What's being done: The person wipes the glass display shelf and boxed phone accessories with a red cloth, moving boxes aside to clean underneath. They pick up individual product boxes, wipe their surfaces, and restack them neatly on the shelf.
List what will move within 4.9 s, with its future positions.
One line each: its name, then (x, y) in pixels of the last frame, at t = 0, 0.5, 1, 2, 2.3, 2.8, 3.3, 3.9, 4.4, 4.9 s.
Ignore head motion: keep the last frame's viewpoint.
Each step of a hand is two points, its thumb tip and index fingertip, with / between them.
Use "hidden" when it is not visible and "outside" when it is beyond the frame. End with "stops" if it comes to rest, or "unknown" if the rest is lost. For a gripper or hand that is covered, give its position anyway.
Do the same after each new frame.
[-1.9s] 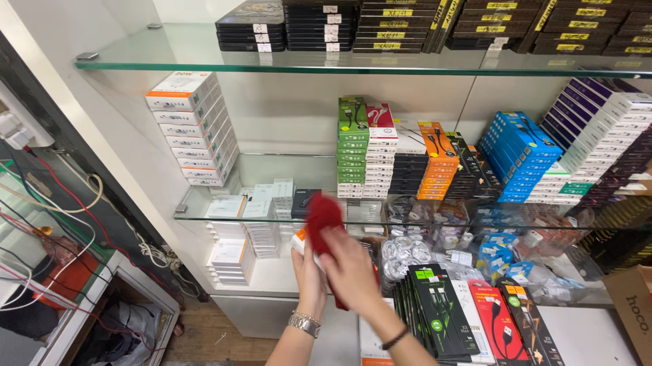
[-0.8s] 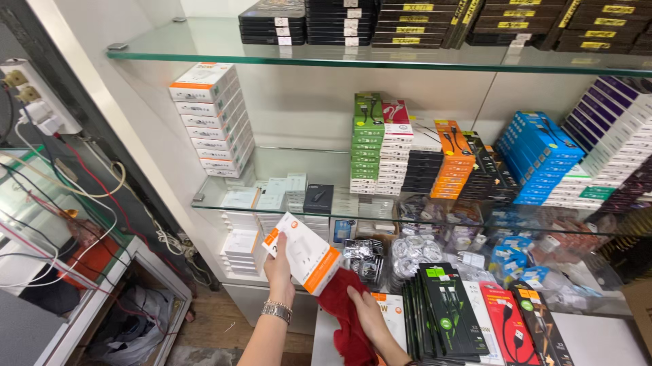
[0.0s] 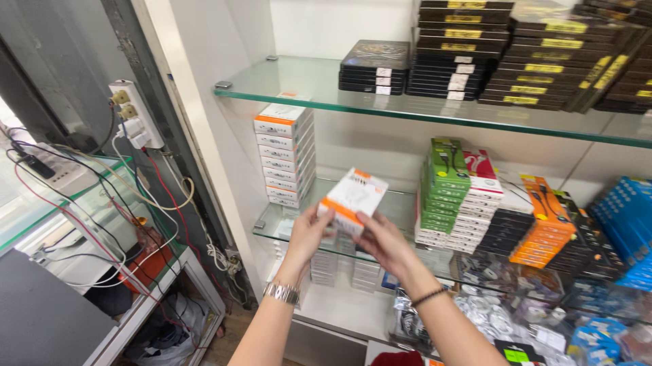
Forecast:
red cloth: (395, 360) hidden hidden outside (450, 361) outside (486, 331) (454, 312) (454, 338) (452, 348)
white and orange charger box: (352, 200) (282, 106) stops
white and orange charger box: outside outside outside outside outside outside outside outside (411, 318) (423, 350)
left hand: (331, 211)/(334, 205) (276, 134)/(252, 106) (287, 156)/(269, 119) (416, 341)/(407, 333) (396, 342)/(394, 350) (423, 344)/(422, 345) (417, 321)/(418, 322) (427, 314)/(424, 307) (373, 275)/(378, 270) (399, 284)/(408, 290)
right hand: (362, 214)/(358, 209) (303, 119)/(303, 115) (313, 133)/(311, 126) outside (448, 362)/(453, 345) outside/(460, 349) (469, 308)/(480, 299) (452, 297)/(451, 287) (432, 325)/(444, 305) (433, 322)/(438, 297)

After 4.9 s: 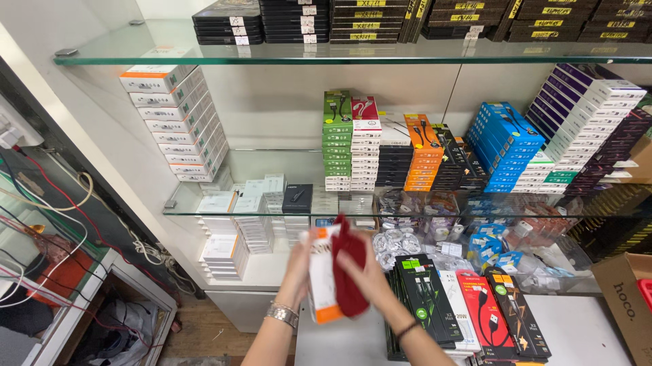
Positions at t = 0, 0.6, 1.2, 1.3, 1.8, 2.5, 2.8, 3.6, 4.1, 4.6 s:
red cloth: (349, 266) (335, 266) (343, 313) stops
white and orange charger box: (325, 274) (318, 281) (274, 250) (259, 224) (190, 80) (160, 49) (143, 43) (145, 51) stops
black and green cable box: (428, 300) (428, 300) (428, 300) (428, 300) (428, 300) (428, 300) (428, 300) (428, 300) (428, 300) (415, 293)
left hand: (313, 230)/(326, 234) (301, 236)/(308, 235) (263, 208)/(273, 216) (248, 186)/(259, 199) (181, 103)/(170, 90) (173, 99)/(146, 61) (175, 113)/(142, 70) (201, 134)/(173, 100) (316, 224)/(317, 213) (411, 285)/(392, 270)
right hand: (342, 253)/(347, 233) (330, 254)/(333, 238) (300, 259)/(299, 245) (284, 231)/(282, 221) (213, 107)/(237, 96) (168, 81)/(186, 51) (167, 88)/(172, 61) (214, 108)/(224, 89) (335, 219)/(331, 215) (408, 276)/(423, 264)

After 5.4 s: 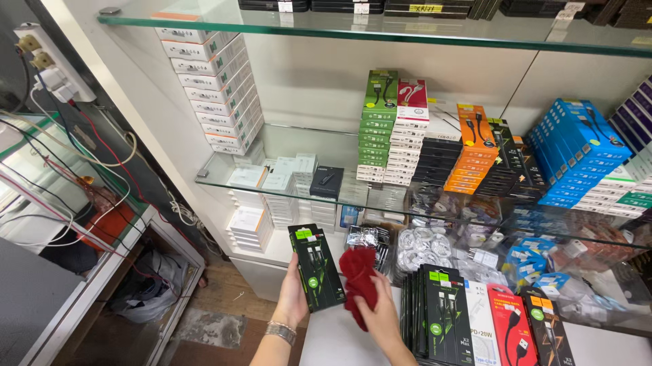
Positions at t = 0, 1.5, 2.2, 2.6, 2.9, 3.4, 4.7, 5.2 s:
red cloth: (359, 282) (390, 255) (337, 278) (351, 313) hidden hidden (454, 285) (412, 282)
black and green cable box: (316, 267) (364, 262) (316, 254) (298, 230) (289, 177) (266, 143) stops
black and green cable box: (446, 315) (446, 315) (446, 315) (446, 315) hidden hidden (437, 319) (410, 321)
left hand: (296, 253)/(321, 252) (356, 244)/(345, 230) (293, 241)/(311, 236) (275, 212)/(285, 216) (278, 180)/(267, 168) (276, 180)/(268, 159) (432, 296)/(401, 270) (389, 271)/(399, 265)
right hand: (356, 297)/(366, 276) (391, 244)/(361, 248) (336, 310)/(335, 280) (336, 264)/(342, 243) (293, 194)/(309, 174) (280, 176)/(284, 164) (453, 278)/(468, 253) (397, 299)/(410, 267)

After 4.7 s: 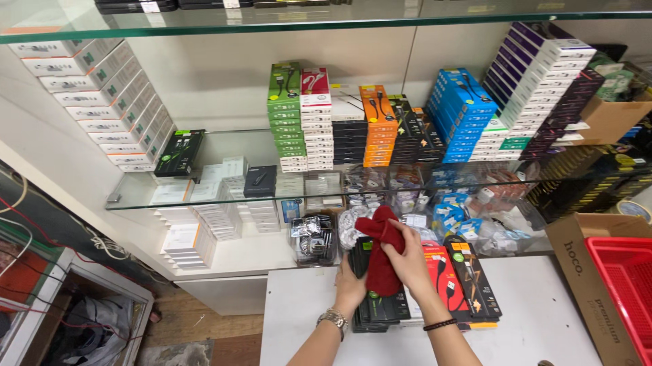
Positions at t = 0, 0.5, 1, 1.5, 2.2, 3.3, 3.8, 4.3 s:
red cloth: (382, 249) (345, 255) (340, 224) (328, 239) (282, 255) (307, 296) hidden hidden
black and green cable box: (375, 283) (348, 291) (320, 258) (305, 257) (263, 229) (236, 223) (178, 151) (175, 145)
left hand: (372, 265)/(343, 248) (328, 252)/(339, 244) (329, 270)/(322, 250) (305, 243)/(295, 225) (252, 233)/(274, 225) (231, 213)/(220, 202) (177, 183)/(158, 173) (202, 197)/(189, 171)
right hand: (383, 243)/(391, 218) (337, 275)/(343, 243) (340, 215)/(343, 206) (326, 227)/(318, 223) (290, 280)/(286, 248) (262, 247)/(266, 222) (196, 172)/(210, 158) (198, 168)/(204, 157)

